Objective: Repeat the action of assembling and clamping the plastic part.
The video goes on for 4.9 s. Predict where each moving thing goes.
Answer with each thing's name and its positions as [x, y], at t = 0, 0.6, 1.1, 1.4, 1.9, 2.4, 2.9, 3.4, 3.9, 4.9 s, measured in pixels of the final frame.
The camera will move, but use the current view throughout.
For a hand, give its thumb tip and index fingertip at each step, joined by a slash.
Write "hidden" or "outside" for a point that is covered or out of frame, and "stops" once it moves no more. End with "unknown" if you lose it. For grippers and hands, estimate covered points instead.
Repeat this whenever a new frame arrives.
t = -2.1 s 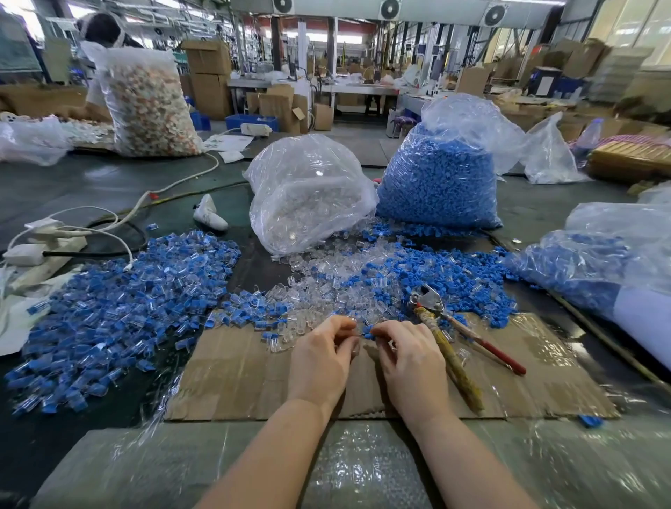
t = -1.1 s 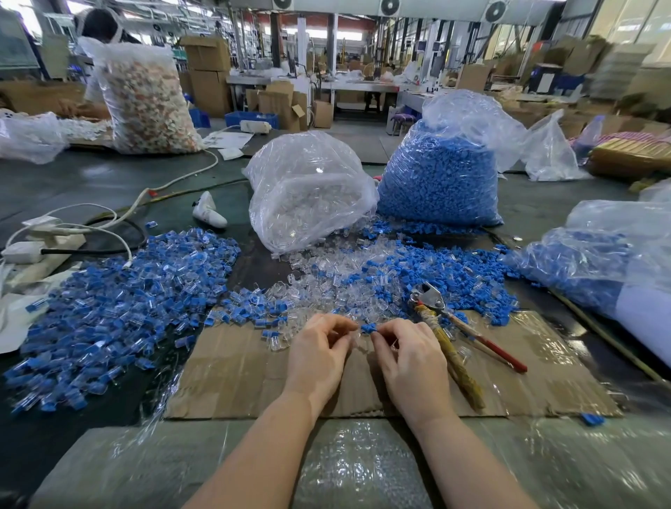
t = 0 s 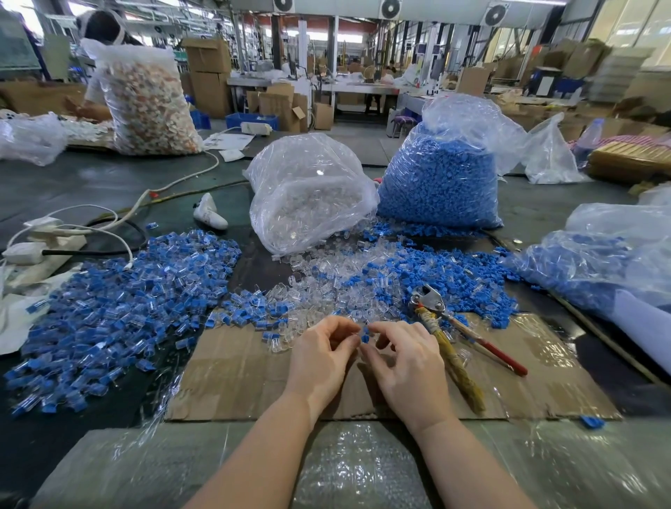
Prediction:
pliers with one red and one taped handle: [456, 338] [456, 338] [456, 338] [446, 332] [420, 311] [390, 339] [390, 341] [394, 329] [449, 326] [467, 337]
small blue and clear plastic part: [365, 336] [364, 338] [361, 334] [363, 328] [354, 305] [344, 302] [342, 304] [328, 301] [284, 305] hidden
left hand: [358, 337]/[363, 329] [359, 339]/[364, 332] [358, 335]/[364, 332] [358, 328]/[360, 325] [354, 308]/[354, 305] [338, 307]/[340, 303] [336, 305]/[338, 302] [321, 301]/[324, 299] [273, 308]/[277, 292] [370, 335]/[376, 314]
right hand: [362, 346]/[367, 333] [363, 346]/[372, 350] [391, 323]/[400, 315] [433, 341]/[469, 314] [414, 315]/[421, 332] [390, 357]/[390, 357] [388, 358]/[380, 355] [377, 346]/[375, 345] [436, 330]/[457, 321] [408, 319]/[402, 310]

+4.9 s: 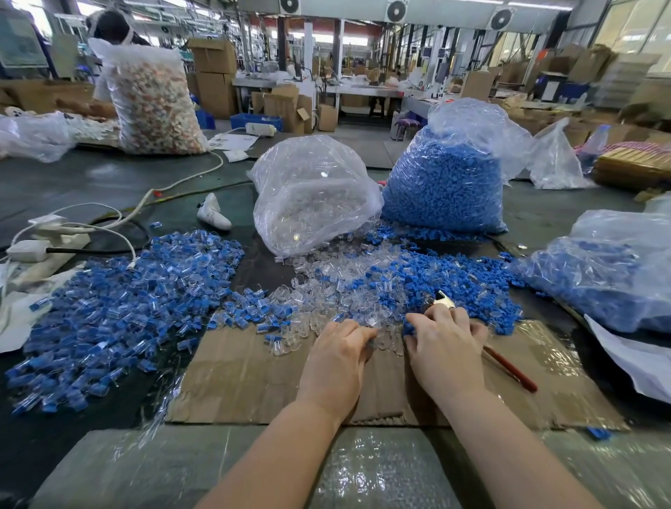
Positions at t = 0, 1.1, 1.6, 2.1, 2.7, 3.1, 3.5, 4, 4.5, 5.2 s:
pliers with one red and one taped handle: [484, 348] [484, 348] [484, 348] [484, 348] [484, 348] [484, 348] [484, 348] [457, 337] [412, 333] [399, 355]
small blue and clear plastic part: hidden [398, 334] [388, 329] [376, 334] [368, 340] [367, 340] [366, 338] [362, 335] [353, 316] [352, 314]
left hand: [373, 339]/[380, 319] [358, 338]/[361, 321] [364, 340]/[365, 324] [357, 335]/[363, 326] [361, 342]/[367, 338] [360, 337]/[370, 330] [364, 339]/[368, 333] [361, 337]/[365, 330] [353, 319]/[356, 314] [346, 313]/[348, 309]
right hand: [412, 324]/[405, 314] [405, 329]/[399, 331] [391, 339]/[383, 329] [379, 340]/[379, 341] [367, 348]/[378, 356] [363, 352]/[362, 333] [370, 343]/[371, 329] [439, 345]/[473, 331] [400, 340]/[409, 351] [390, 375]/[395, 376]

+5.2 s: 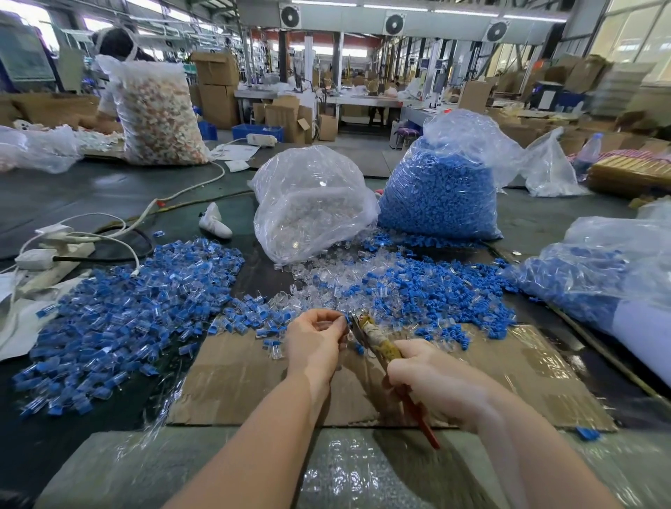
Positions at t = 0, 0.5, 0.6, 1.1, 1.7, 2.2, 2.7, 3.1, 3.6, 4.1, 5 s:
pliers with one red and one taped handle: [388, 355] [390, 356] [390, 357] [386, 352] [449, 341] [448, 340] [463, 351] stops
left hand: [342, 318]/[344, 314] [342, 321]/[345, 317] [343, 324]/[345, 318] [339, 320]/[341, 316] [262, 311]/[265, 302] [358, 336]/[365, 318] [349, 335]/[349, 322] [344, 335]/[344, 321] [358, 342]/[355, 327] [357, 345]/[366, 329] [351, 341]/[361, 332]
right hand: [384, 377]/[388, 378] [386, 378]/[388, 375] [387, 378]/[389, 377] [379, 374]/[374, 373] [437, 344]/[457, 330] [429, 339]/[457, 316] [431, 337]/[424, 341] [381, 333]/[382, 337] [375, 342]/[371, 342] [369, 346]/[366, 346] [369, 343]/[369, 344]

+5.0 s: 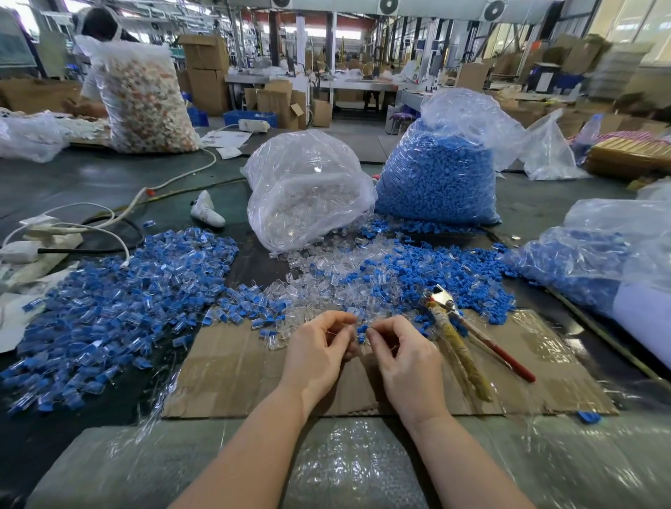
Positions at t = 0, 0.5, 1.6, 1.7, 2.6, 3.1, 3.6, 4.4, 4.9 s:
pliers with one red and one taped handle: [464, 338] [464, 338] [464, 338] [447, 322] [391, 333] [394, 337] [393, 341] [440, 322] [447, 324]
small blue and clear plastic part: [363, 330] [364, 335] [358, 329] [358, 329] [351, 306] [351, 305] [348, 306] hidden hidden
left hand: [350, 329]/[360, 320] [356, 334]/[363, 328] [353, 333]/[357, 326] [352, 334]/[357, 327] [347, 311]/[349, 304] [342, 308]/[346, 302] [341, 309]/[347, 300] [266, 295]/[274, 290] [332, 315]/[335, 309]
right hand: [368, 331]/[368, 332] [362, 338]/[372, 350] [421, 317]/[447, 296] [435, 326]/[472, 309] [384, 347]/[394, 357] [391, 354]/[396, 356] [386, 356]/[393, 361] [431, 328]/[448, 304] [434, 322]/[460, 304]

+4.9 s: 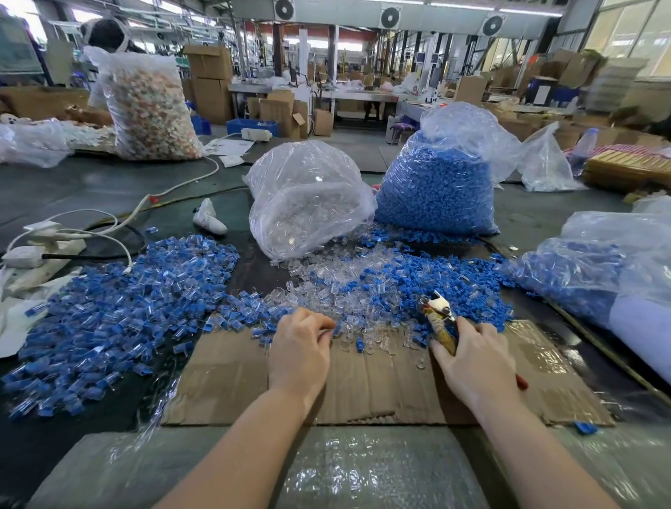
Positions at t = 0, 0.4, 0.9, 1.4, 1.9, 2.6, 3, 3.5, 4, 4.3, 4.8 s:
small blue and clear plastic part: hidden hidden hidden hidden hidden hidden hidden [372, 340] [368, 334] [359, 339] [356, 341]
left hand: [331, 323]/[334, 318] [334, 325]/[326, 310] [330, 328]/[328, 315] [331, 330]/[330, 319] [329, 329]/[328, 309] [340, 331]/[345, 306] [347, 333]/[351, 327] [346, 340]/[351, 329] [352, 339]/[358, 339] stops
right hand: [432, 331]/[458, 313] [383, 330]/[381, 320] [359, 328]/[353, 326] [366, 333]/[354, 325] [375, 359]/[368, 352] [378, 350]/[368, 335] [380, 342]/[372, 337] [383, 337]/[375, 334] [377, 336]/[377, 338] [363, 340]/[370, 350] [355, 346]/[363, 350]

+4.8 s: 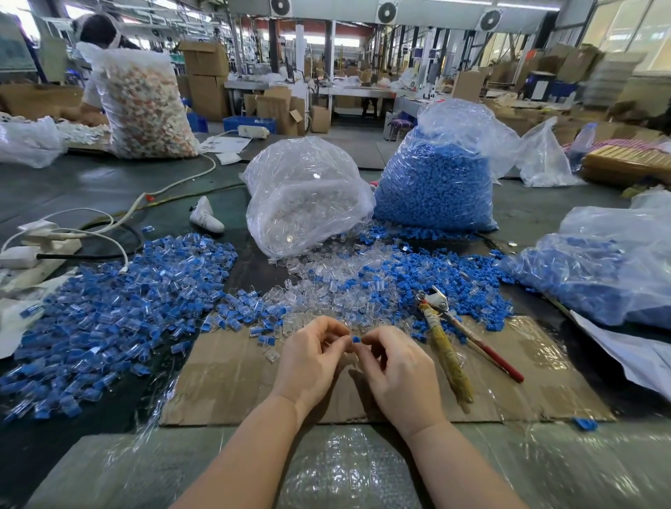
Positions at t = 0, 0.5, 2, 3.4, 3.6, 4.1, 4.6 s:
pliers with one red and one taped handle: [454, 340] [454, 340] [387, 344] [396, 338] [409, 327] [439, 332] [439, 332]
small blue and clear plastic part: [355, 339] [353, 340] [341, 310] [329, 306] [294, 293] hidden hidden
left hand: [349, 337]/[354, 333] [351, 340]/[355, 334] [336, 312]/[337, 309] [324, 308]/[326, 308] [291, 295]/[295, 292] [261, 305]/[262, 295] [336, 322]/[333, 305]
right hand: [354, 344]/[362, 348] [372, 333]/[374, 334] [390, 373]/[376, 368] [395, 362]/[374, 313] [407, 341]/[402, 294] [431, 337]/[447, 303] [428, 330]/[451, 305]

